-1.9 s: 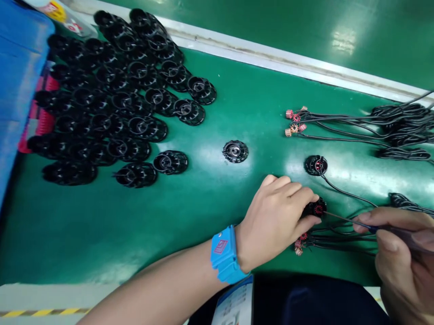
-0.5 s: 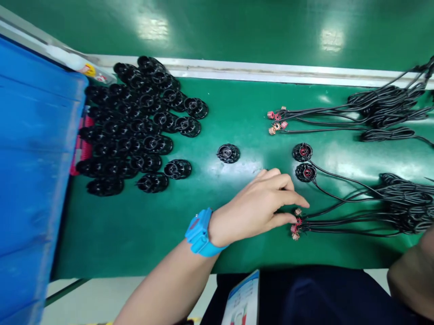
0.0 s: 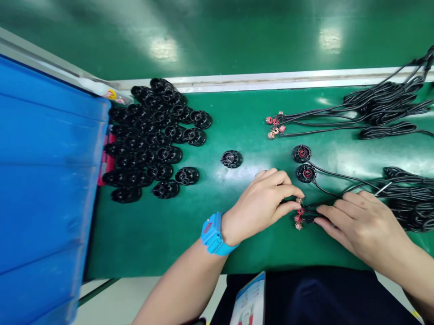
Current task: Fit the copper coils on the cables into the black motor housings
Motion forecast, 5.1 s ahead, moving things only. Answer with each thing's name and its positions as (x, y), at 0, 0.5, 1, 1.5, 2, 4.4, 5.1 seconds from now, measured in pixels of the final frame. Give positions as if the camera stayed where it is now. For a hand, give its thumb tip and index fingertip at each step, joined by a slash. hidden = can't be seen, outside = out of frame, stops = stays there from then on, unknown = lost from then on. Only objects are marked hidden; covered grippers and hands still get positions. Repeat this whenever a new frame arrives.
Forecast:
thin metal pick with dark handle: (381, 190) (366, 191) (361, 202) (353, 216) (354, 221) hidden (392, 191)
round black motor housing: (231, 159) (231, 159) (231, 159) (231, 159) (231, 159) hidden (301, 206)
black cable with orange copper coil: (299, 200) (298, 191) (311, 206) (315, 198) (316, 204) outside (306, 209)
left hand: (299, 206)/(302, 199) (301, 195)/(303, 189) (318, 220)/(306, 205) (313, 209)/(304, 206) (315, 214)/(316, 197) unknown
right hand: (326, 217)/(326, 218) (319, 228)/(319, 225) (329, 206)/(316, 198) (329, 201)/(326, 208) (331, 207)/(327, 215) (430, 149)/(418, 169) (329, 218)/(311, 211)

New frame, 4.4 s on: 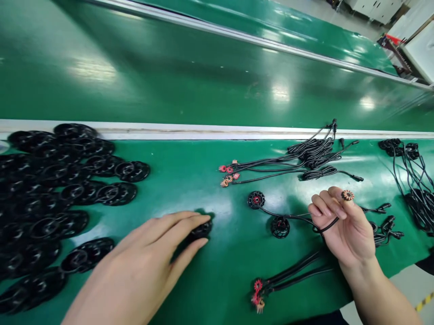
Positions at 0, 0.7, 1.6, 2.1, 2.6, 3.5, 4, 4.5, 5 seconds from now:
thin metal pick with dark handle: hidden (328, 236) (328, 232) (319, 247) (311, 262) (304, 266) (314, 263) (325, 259) (323, 229)
round black motor housing: hidden (258, 266) (260, 262) (266, 258) (264, 259) (266, 260) (253, 225) stops
black cable with orange copper coil: (347, 196) (265, 269) (266, 263) (270, 256) (266, 261) (268, 261) (254, 226) stops
black cable with red copper coil: hidden hidden hidden hidden hidden hidden (262, 291) (258, 279) (259, 275)
right hand: (341, 199)/(342, 211) (287, 276)/(269, 271) (291, 288)/(270, 267) unknown

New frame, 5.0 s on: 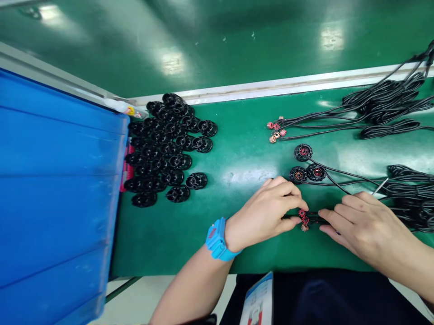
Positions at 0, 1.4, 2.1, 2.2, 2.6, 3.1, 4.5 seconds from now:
thin metal pick with dark handle: (378, 189) (384, 189) (377, 191) (374, 192) (360, 205) (369, 226) (383, 227)
black cable with red copper coil: (302, 215) (310, 219) (309, 214) (309, 213) (313, 216) (315, 219) (319, 220)
left hand: (298, 218)/(306, 213) (302, 216)/(312, 217) (308, 219)/(314, 217) (309, 220)/(313, 213) (317, 226)/(312, 216) (320, 233)/(314, 223) (326, 226)/(313, 217)
right hand: (326, 222)/(324, 221) (330, 222)/(334, 230) (330, 230)/(336, 240) (329, 232)/(333, 239) (318, 224)/(319, 205) (327, 221)/(322, 214) (337, 222)/(332, 223)

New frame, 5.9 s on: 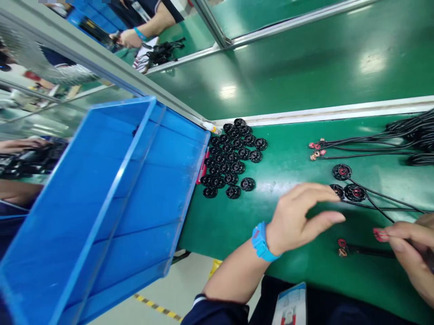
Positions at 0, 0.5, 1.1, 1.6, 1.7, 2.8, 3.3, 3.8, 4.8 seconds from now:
thin metal pick with dark handle: outside outside outside outside outside (423, 208) outside (426, 258) (396, 234)
black cable with red copper coil: (397, 232) outside (426, 241) (350, 221) (349, 210) (347, 220) stops
round black motor housing: hidden (262, 143) (325, 195) (327, 216) (329, 220) (340, 218) stops
round black motor housing: hidden hidden hidden (310, 204) (313, 209) (324, 200) stops
left hand: (344, 221)/(338, 198) (277, 172)/(266, 146) (325, 246)/(331, 205) (326, 224)/(330, 208) (325, 228)/(334, 214) (346, 228)/(352, 213) (348, 229)/(352, 213) (346, 229)/(350, 212) (346, 223)/(348, 207)

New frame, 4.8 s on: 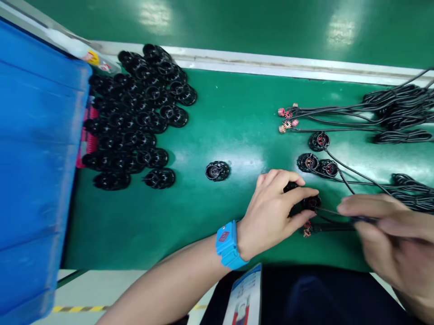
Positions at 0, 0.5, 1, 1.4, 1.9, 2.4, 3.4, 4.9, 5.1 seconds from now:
thin metal pick with dark handle: (363, 219) (378, 216) (391, 214) (384, 212) (371, 220) (382, 212) (365, 226) (385, 251) (396, 253)
black cable with red copper coil: (314, 204) (315, 195) (317, 186) stops
round black motor housing: (311, 203) (315, 181) stops
black cable with red copper coil: (308, 226) (308, 226) (309, 219) (311, 214) (312, 227) (312, 218) (316, 217) (334, 226) (337, 229)
black cable with orange copper coil: (307, 233) (307, 233) (308, 229) (305, 220) (303, 230) (305, 223) (311, 224) (304, 234) (304, 234)
left hand: (312, 208)/(315, 190) (303, 222)/(307, 222) (303, 219)/(306, 217) (310, 225)/(301, 220) (303, 228)/(300, 232) (307, 223)/(307, 222) (313, 226)/(311, 225) (327, 243)/(341, 226) (344, 246)/(345, 228)

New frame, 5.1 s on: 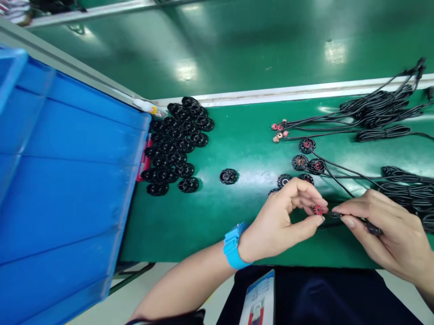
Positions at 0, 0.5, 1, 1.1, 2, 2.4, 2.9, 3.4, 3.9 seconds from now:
thin metal pick with dark handle: (372, 228) (377, 222) (393, 201) (395, 199) (364, 225) (392, 213) (388, 229) (384, 247) (365, 209)
round black motor housing: (273, 192) (273, 192) (273, 192) (273, 192) (273, 192) (273, 192) (273, 192) (275, 199) (290, 206)
black cable with red copper coil: (317, 210) (318, 212) (319, 214) (318, 213) (315, 214) (353, 210) outside (336, 225) (312, 213)
left hand: (325, 225)/(323, 208) (320, 225)/(311, 215) (323, 228)/(313, 215) (324, 227)/(312, 215) (320, 228)/(302, 204) (308, 215)/(288, 189) (265, 180)/(254, 168) (268, 208)/(275, 194) (295, 221)/(288, 203)
right hand: (345, 218)/(336, 215) (324, 221)/(331, 222) (330, 224)/(329, 218) (331, 226)/(329, 220) (326, 217)/(321, 211) (354, 206)/(353, 208) outside (345, 225)/(335, 223) (323, 218)/(317, 216)

